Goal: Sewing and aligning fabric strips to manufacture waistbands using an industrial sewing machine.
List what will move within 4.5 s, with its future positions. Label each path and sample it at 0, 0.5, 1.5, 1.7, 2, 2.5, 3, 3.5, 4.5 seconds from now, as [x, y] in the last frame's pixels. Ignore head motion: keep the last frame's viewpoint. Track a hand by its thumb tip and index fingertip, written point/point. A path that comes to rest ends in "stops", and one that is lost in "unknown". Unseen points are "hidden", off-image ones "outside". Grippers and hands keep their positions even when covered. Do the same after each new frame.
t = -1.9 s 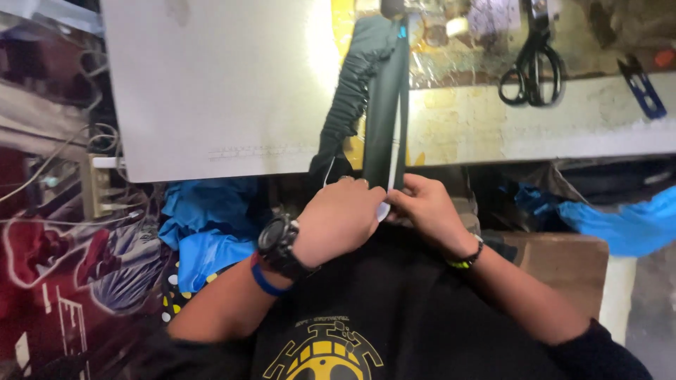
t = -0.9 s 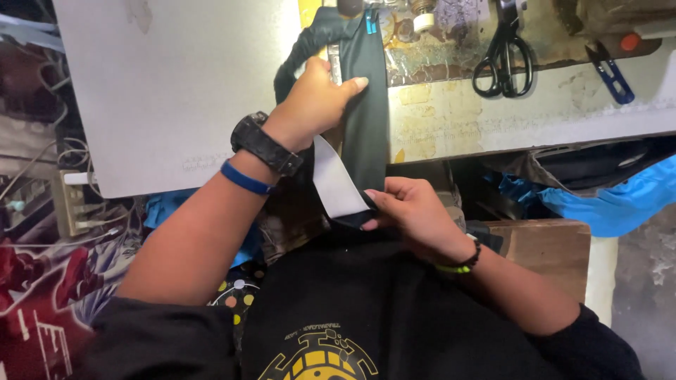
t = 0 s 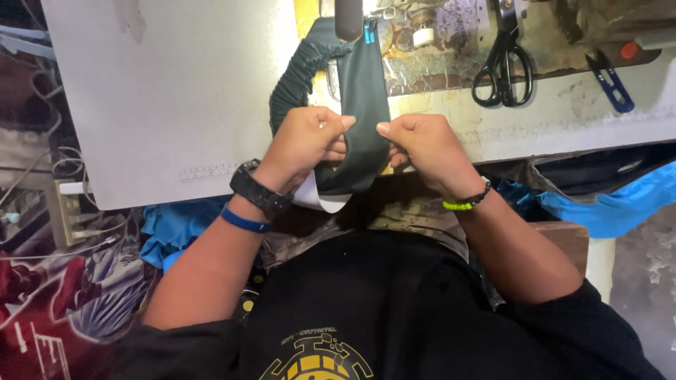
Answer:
dark green fabric waistband with white elastic: [351, 101] [351, 99] [353, 104] [354, 103] [351, 96] [351, 95] [328, 96] [319, 97] [317, 84]
left hand: [348, 120]/[348, 128] [355, 116]/[352, 126] [358, 117]/[345, 139] [362, 118]/[335, 136] [359, 104]/[342, 121] [334, 71]/[326, 83] [378, 97]/[381, 61] [364, 107]/[369, 76] [360, 97]/[356, 75]
right hand: [381, 126]/[381, 139] [383, 124]/[384, 136] [386, 128]/[386, 138] [403, 116]/[393, 109] [399, 145]/[365, 131] [378, 143]/[364, 133] [378, 143]/[363, 134] [376, 146]/[361, 135] [373, 130]/[360, 124]

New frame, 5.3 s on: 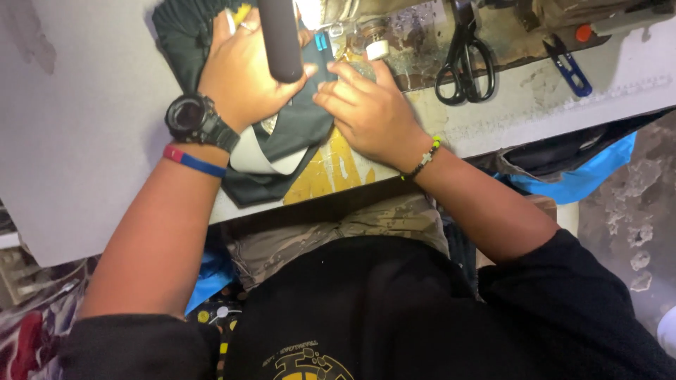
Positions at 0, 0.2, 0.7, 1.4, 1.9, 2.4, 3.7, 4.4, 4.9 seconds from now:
dark green fabric waistband with white elastic: [259, 106] [256, 106] [287, 125] [302, 128] [309, 129] [312, 134] [305, 111] [299, 109] [292, 119]
left hand: [311, 64]/[304, 39] [302, 66]/[284, 51] [305, 242]/[293, 235] [309, 233]/[306, 236] [324, 232]/[333, 232] [354, 207]/[341, 210] [328, 146]/[326, 146] [314, 138]/[307, 153] [313, 113]/[299, 123]
right hand: [333, 104]/[316, 97] [334, 99]/[315, 93] [331, 108]/[314, 86] [344, 199]/[345, 199] [340, 206]/[347, 215] [344, 202]/[350, 216] [347, 141]/[351, 154] [351, 131]/[354, 149] [354, 169]/[330, 158]

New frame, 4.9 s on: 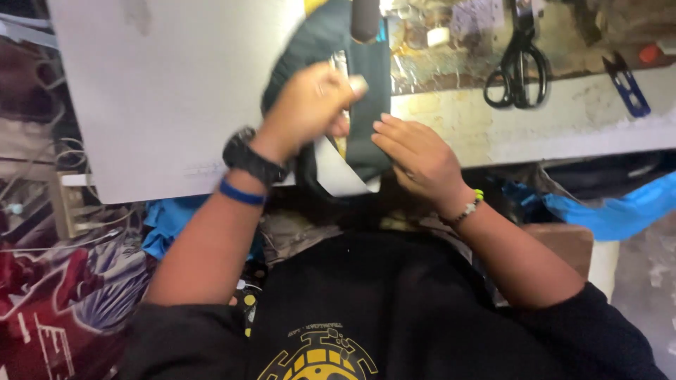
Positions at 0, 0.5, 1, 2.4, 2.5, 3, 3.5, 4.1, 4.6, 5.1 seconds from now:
dark green fabric waistband with white elastic: [343, 97] [332, 92] [326, 91] [326, 83] [324, 82] [326, 83] [323, 82] stops
left hand: [363, 93]/[348, 103] [359, 87]/[363, 65] [366, 108]/[370, 93] [347, 78]/[345, 92] [347, 77]/[347, 92] [348, 77]/[348, 91] [346, 65]/[343, 80] [369, 93]/[372, 82] [370, 95]/[380, 82] [379, 102]/[382, 82]

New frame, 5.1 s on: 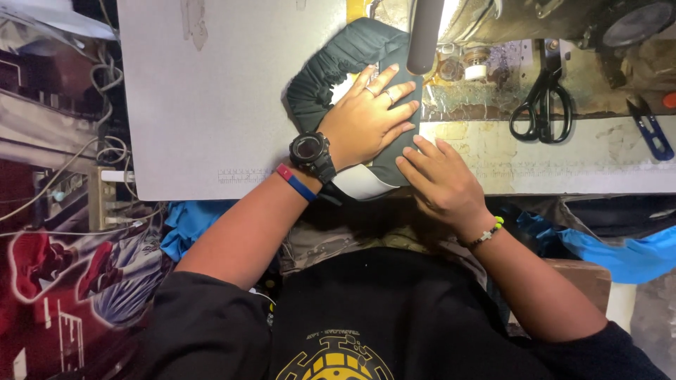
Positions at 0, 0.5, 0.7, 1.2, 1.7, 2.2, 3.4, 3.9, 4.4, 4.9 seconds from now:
dark green fabric waistband with white elastic: [357, 101] [361, 103] [360, 104] [359, 99] [352, 76] [346, 66] [381, 111] [372, 127] [379, 138] [374, 124]
left hand: [412, 125]/[414, 106] [410, 124]/[410, 108] [405, 126]/[403, 116] [403, 120]/[404, 109] [408, 75]/[410, 64] [395, 63]/[392, 57] [371, 135]/[368, 125] [384, 225]/[372, 187] [374, 238]/[369, 231] [407, 168]/[377, 171]
right hand: [421, 176]/[402, 163] [417, 173]/[403, 161] [415, 171]/[404, 161] [410, 165]/[403, 155] [418, 119]/[409, 115] [416, 110]/[403, 95] [387, 171]/[391, 170] [388, 162]/[383, 161] [380, 183]/[379, 175] [390, 210]/[385, 207]

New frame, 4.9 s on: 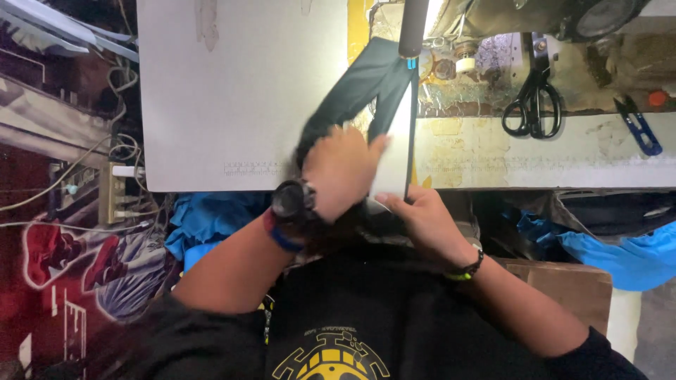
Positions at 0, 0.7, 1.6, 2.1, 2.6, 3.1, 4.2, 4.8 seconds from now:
dark green fabric waistband with white elastic: [372, 116] [381, 125] [389, 131] [391, 123] [386, 125] [382, 110] [366, 107] [368, 106]
left hand: [403, 156]/[375, 161] [376, 215]/[375, 203] [400, 222]/[397, 228] [403, 121]/[385, 131] [394, 140]/[387, 150] [392, 124]/[382, 139] [383, 92]/[373, 105] [405, 113]/[415, 92]
right hand: [387, 197]/[383, 196] [393, 199]/[397, 203] [396, 196]/[398, 210] [396, 196]/[409, 212] [415, 140]/[414, 147] [417, 140]/[418, 145] [417, 155]/[397, 139] [413, 155]/[399, 143]

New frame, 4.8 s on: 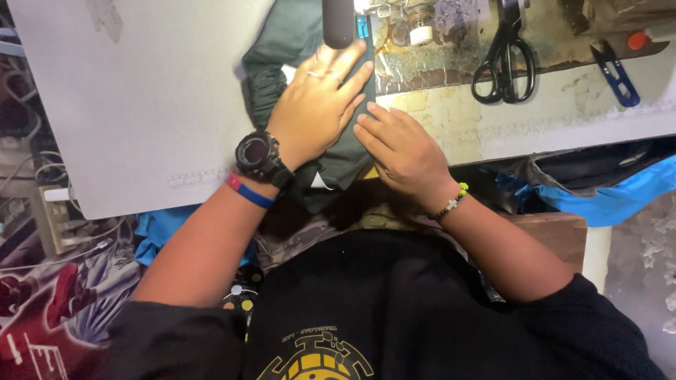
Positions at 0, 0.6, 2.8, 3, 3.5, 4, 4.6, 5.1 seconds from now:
dark green fabric waistband with white elastic: [315, 90] [308, 83] [305, 57] [315, 62] [350, 152] [362, 143] [361, 93] [334, 126]
left hand: [360, 93]/[369, 66] [352, 92]/[354, 76] [292, 48]/[287, 38] [268, 74]/[240, 68] [330, 240]/[340, 212] [378, 240]/[362, 204] [246, 74]/[229, 86] [329, 257]/[307, 225]
right hand: [375, 142]/[357, 129] [371, 139]/[356, 128] outside/[665, 95] [429, 128]/[415, 120] [339, 244]/[335, 207] [414, 238]/[396, 229] [445, 212]/[448, 213] [380, 230]/[357, 195]

